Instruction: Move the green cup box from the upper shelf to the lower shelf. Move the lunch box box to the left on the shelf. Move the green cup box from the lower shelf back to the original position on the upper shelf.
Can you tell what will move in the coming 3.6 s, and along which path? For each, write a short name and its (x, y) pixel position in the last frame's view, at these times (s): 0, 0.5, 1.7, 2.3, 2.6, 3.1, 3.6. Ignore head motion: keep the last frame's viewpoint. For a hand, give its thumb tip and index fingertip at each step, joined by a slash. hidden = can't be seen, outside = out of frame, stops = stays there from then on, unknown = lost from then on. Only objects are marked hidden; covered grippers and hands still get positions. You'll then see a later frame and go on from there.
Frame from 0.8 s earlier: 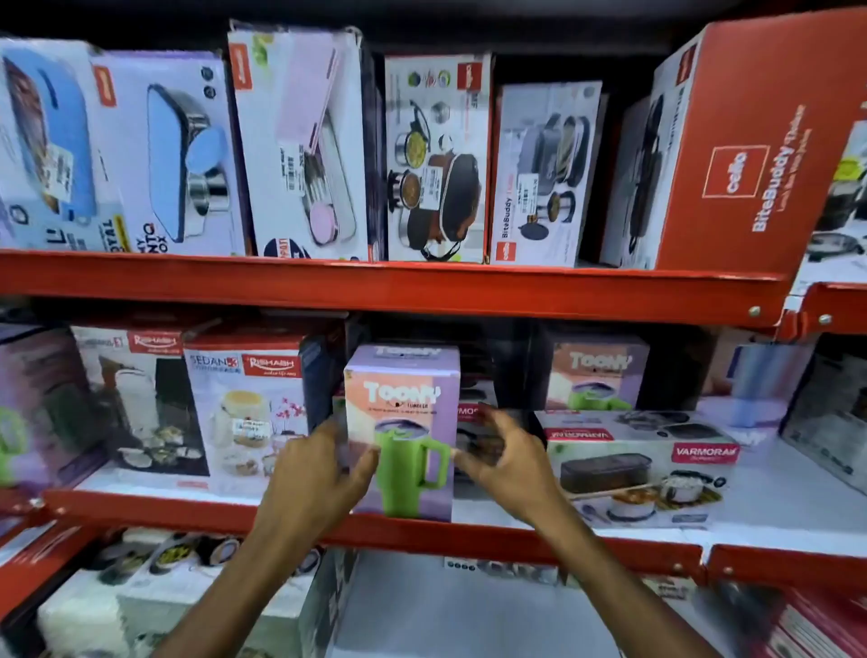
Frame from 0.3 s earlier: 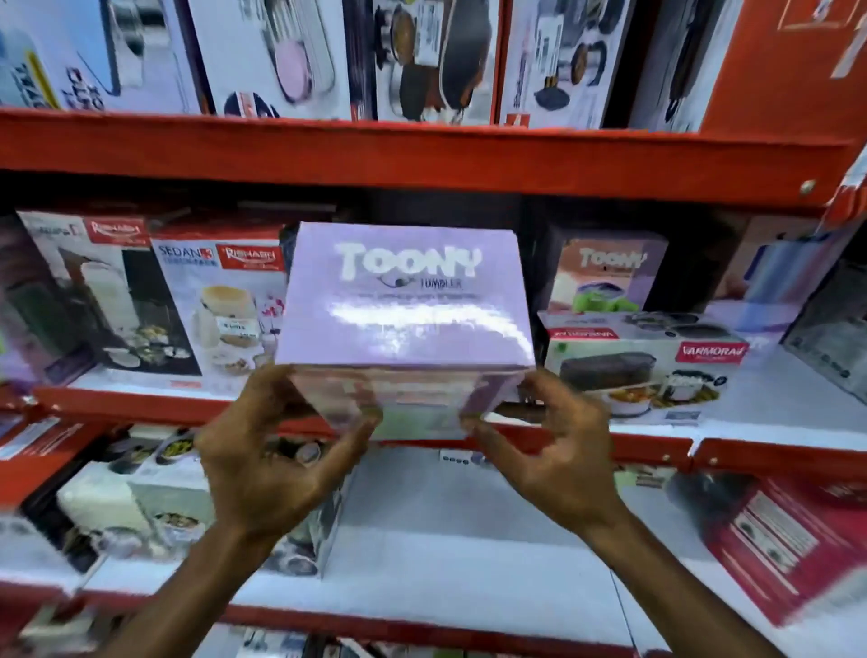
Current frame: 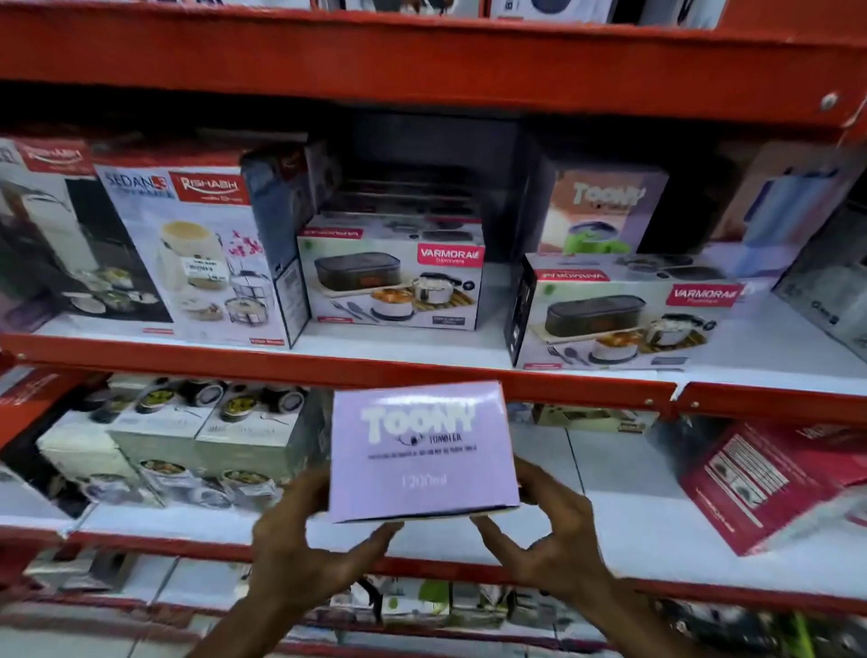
purple Toony green tumbler box: (423, 454) (442, 494) (441, 484) (441, 484) (441, 484) (481, 461) (624, 303)
Varmora lunch box carton: (623, 313) (623, 313) (445, 290) (375, 303) stops
left hand: (392, 525)/(359, 457) (413, 530)/(399, 483) (355, 295)/(344, 276) (300, 342)/(259, 299) (362, 513)/(356, 466) (433, 515)/(416, 449) (566, 325)/(537, 261)
right hand: (475, 506)/(491, 445) (467, 531)/(478, 479) (520, 337)/(550, 303) (472, 364)/(488, 315) (549, 495)/(536, 456) (523, 499)/(524, 448) (679, 318)/(692, 269)

